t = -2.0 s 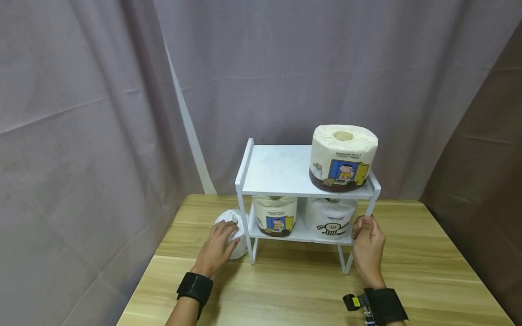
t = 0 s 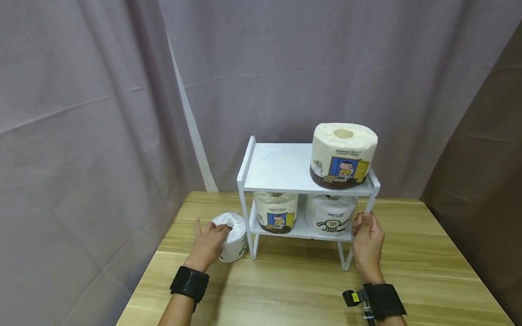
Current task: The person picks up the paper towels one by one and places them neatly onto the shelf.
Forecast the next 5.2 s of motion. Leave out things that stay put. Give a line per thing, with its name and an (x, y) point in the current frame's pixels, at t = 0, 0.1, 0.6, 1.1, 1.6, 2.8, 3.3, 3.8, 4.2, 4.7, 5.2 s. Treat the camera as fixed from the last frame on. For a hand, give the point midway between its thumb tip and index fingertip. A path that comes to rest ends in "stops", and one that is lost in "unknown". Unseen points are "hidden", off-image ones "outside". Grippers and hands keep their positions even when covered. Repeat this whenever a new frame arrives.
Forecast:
white wrapped paper roll with black cartoon print: (231, 237) (230, 237) (231, 240) (224, 235) (218, 225) (200, 187) (202, 175) (211, 167) (228, 163) (257, 154) (271, 153)
left hand: (236, 237) (235, 237) (236, 240) (229, 235) (222, 227) (206, 191) (207, 179) (217, 169) (234, 163) (263, 152) (278, 148)

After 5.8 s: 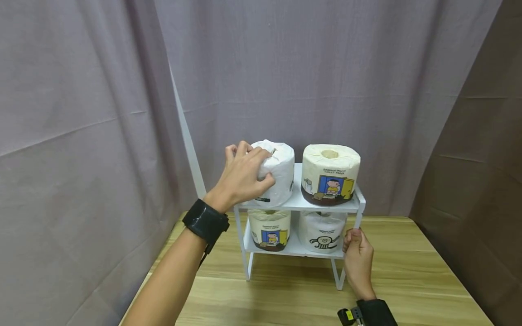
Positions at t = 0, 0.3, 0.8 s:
left hand: (279, 166) (279, 162) (267, 163)

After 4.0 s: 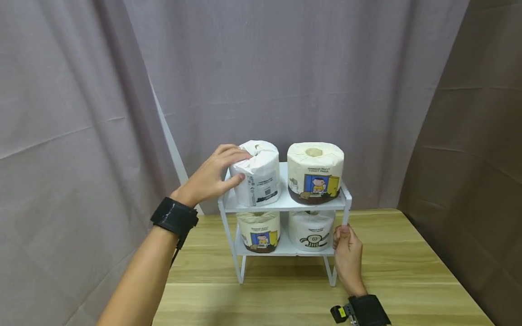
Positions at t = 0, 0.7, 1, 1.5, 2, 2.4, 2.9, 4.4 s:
left hand: (257, 166) (265, 167) (268, 163) (272, 162) (264, 160) (261, 164) (254, 166) (270, 163)

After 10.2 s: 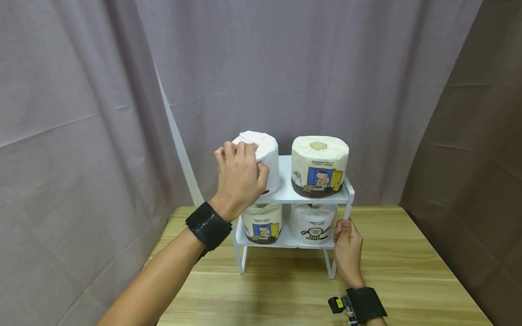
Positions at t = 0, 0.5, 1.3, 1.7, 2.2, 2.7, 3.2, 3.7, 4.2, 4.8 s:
left hand: (266, 157) (267, 155) (261, 157) (262, 156) (261, 157) (242, 156) (228, 174) (232, 199) (239, 212) (240, 214)

